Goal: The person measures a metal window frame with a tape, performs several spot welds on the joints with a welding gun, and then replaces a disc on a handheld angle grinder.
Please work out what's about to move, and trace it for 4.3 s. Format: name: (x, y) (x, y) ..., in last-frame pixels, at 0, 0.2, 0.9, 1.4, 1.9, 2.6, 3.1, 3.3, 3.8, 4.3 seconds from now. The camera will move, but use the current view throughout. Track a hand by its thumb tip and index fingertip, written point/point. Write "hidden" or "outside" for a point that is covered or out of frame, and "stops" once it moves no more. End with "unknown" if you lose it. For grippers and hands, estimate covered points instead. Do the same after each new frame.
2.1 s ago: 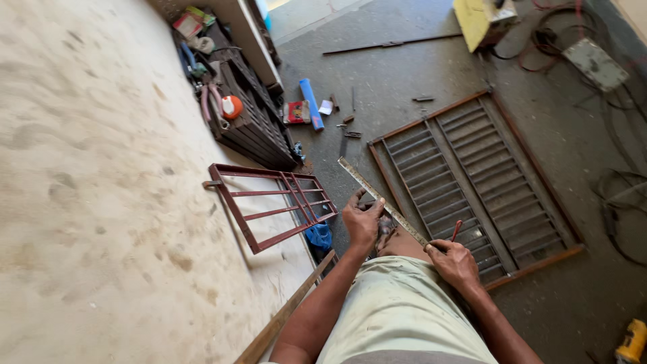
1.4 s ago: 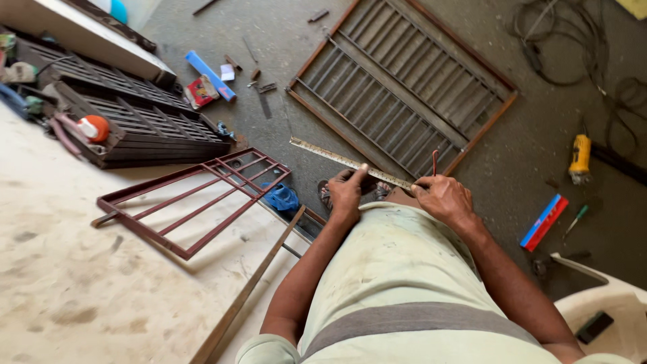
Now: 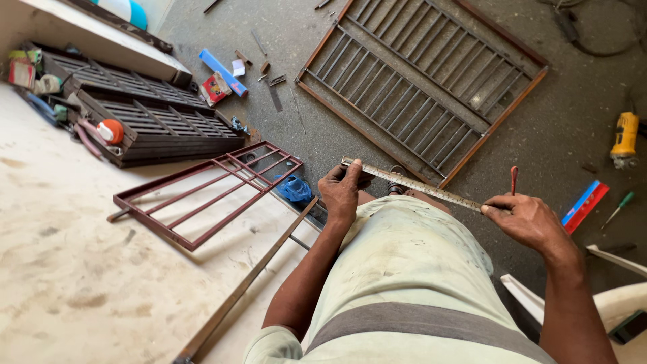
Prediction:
blue tape measure with red strap: (427, 189) (432, 194) (461, 198) (472, 200) (464, 201) (396, 246) (402, 194) (358, 160) (361, 142) (361, 149)
left hand: (357, 162)/(362, 167) (362, 162)/(367, 166) (374, 177)/(368, 180) (403, 212)/(395, 211) (405, 243)/(401, 244) (338, 234)/(347, 239) (323, 200)/(335, 203) (316, 185)/(325, 189) (340, 179)/(341, 172) (343, 184)/(345, 184)
right hand: (485, 211)/(490, 206) (490, 218)/(494, 213) (507, 230)/(513, 226) (508, 226)/(512, 226) (500, 210)/(506, 206) (431, 222)/(433, 218) (410, 159)/(408, 155) (365, 134)/(370, 133) (376, 123)/(375, 118) (375, 130)/(369, 127)

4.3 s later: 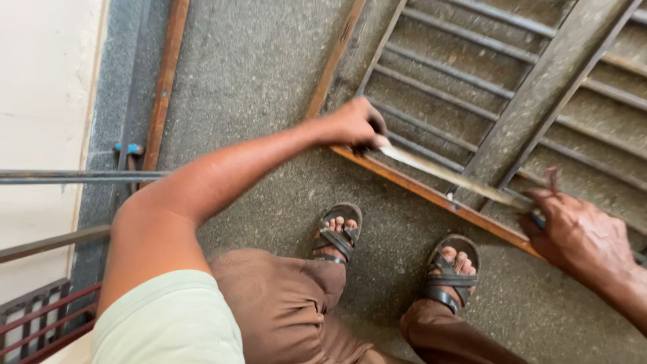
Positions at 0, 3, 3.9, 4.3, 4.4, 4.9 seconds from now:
blue tape measure with red strap: (470, 184) (447, 153) (549, 228) (551, 225) (555, 225) (530, 246)
ladder-like steel grille panel: (596, 131) (596, 131) (596, 131) (589, 146) (597, 150) (617, 153)
left hand: (383, 144)/(383, 143) (289, 10)/outside (560, 137)/(534, 121) (546, 124)/(531, 117) (552, 122)/(536, 117) (550, 200)/(545, 181)
right hand: (519, 220)/(526, 196) (536, 185)/(543, 175) (633, 270)/(639, 261) (641, 267)/(642, 261) (643, 267)/(645, 263) (618, 285)/(623, 275)

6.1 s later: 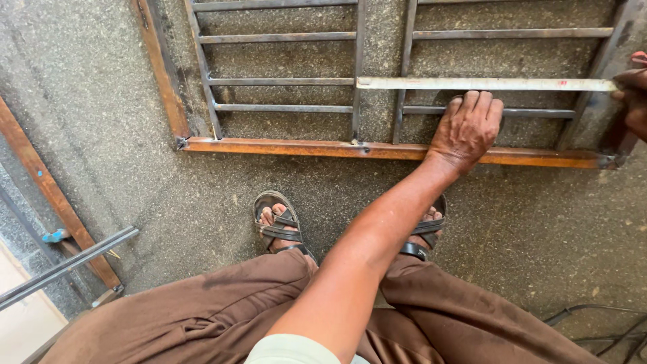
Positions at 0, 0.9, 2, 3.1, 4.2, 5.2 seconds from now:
blue tape measure with red strap: (500, 85) (509, 84) (553, 110) (551, 91) (559, 87) (554, 91)
ladder-like steel grille panel: (505, 51) (507, 57) outside (581, 18) outside outside
left hand: (488, 116)/(491, 111) (489, 116)/(493, 117) (468, 126)/(460, 116) (485, 96)/(479, 88) (487, 91)/(486, 81) (485, 97)/(482, 85)
right hand: (615, 85)/(613, 83) (615, 92)/(617, 81) (551, 114)/(536, 116) (600, 139)/(595, 142) (606, 145)/(617, 142) (609, 146)/(620, 142)

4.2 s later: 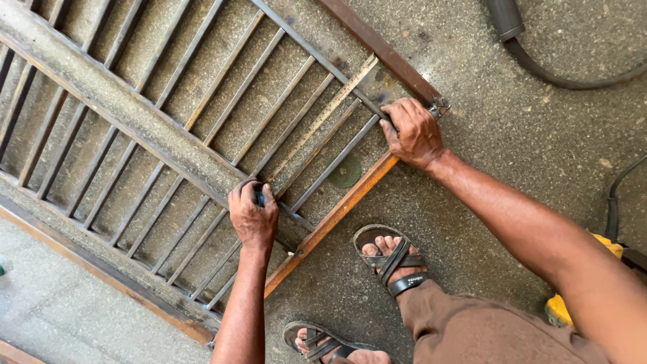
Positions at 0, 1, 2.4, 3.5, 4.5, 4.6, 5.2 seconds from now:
blue tape measure with red strap: (305, 138) (307, 141) (286, 153) (347, 195) (397, 173) (396, 171) (392, 161)
ladder-like steel grille panel: (243, 91) (243, 91) (254, 108) (264, 142) (238, 102) (244, 111) (277, 128)
left hand: (268, 186)/(259, 185) (272, 188)/(261, 187) (281, 193)/(261, 190) (255, 202)/(256, 206) (246, 155)/(208, 134) (247, 156)/(210, 138) (256, 161)/(217, 144)
right hand: (384, 120)/(387, 112) (385, 119)/(388, 110) (380, 117)/(383, 97) (395, 191)/(383, 178) (404, 179)/(379, 158) (361, 177)/(346, 163) (307, 169)/(301, 163)

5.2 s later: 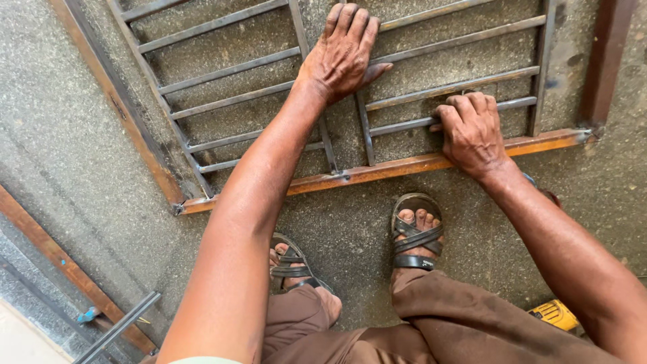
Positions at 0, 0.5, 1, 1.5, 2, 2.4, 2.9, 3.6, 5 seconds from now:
ladder-like steel grille panel: (455, 56) (454, 64) (453, 69) (455, 72) (454, 71) (454, 73) (449, 38) outside outside
left hand: (391, 68)/(372, 13) (388, 68)/(371, 19) (392, 69)/(376, 14) (394, 78)/(378, 20) (392, 73)/(376, 22) (392, 73)/(375, 26) (387, 78)/(374, 27) (387, 73)/(374, 28) (437, 123)/(433, 112)
right hand: (436, 121)/(439, 111) (439, 124)/(438, 117) (439, 125)/(438, 119) (440, 126)/(440, 120) (444, 125)/(441, 119) (442, 125)/(441, 119) (443, 131)/(438, 116) (439, 131)/(438, 115) (513, 180)/(515, 156)

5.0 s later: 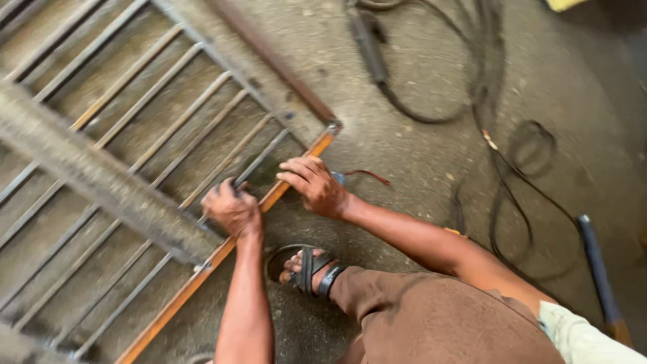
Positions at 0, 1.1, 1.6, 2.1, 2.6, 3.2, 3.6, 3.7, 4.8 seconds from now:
ladder-like steel grille panel: (157, 96) (164, 71) (188, 143) (266, 197) (204, 188) (197, 113) (192, 102) (186, 108) (182, 142)
small flat rusty metal piece: hidden hidden hidden (462, 258) (410, 216) (315, 137) (188, 169) (213, 159) (230, 180)
left hand: (240, 186)/(231, 181) (301, 218)/(249, 190) (284, 198)/(233, 192) (310, 221)/(298, 235) (298, 231)/(259, 242) (275, 194)/(219, 163) (254, 198)/(211, 172) (253, 205)/(211, 176) (254, 189)/(212, 178)
right hand: (303, 186)/(284, 174) (355, 207)/(363, 185) (410, 265)/(419, 249) (438, 335)/(451, 335) (469, 314)/(471, 295) (316, 152)/(308, 142) (182, 181)/(177, 170) (209, 179)/(205, 160) (220, 182)/(220, 178)

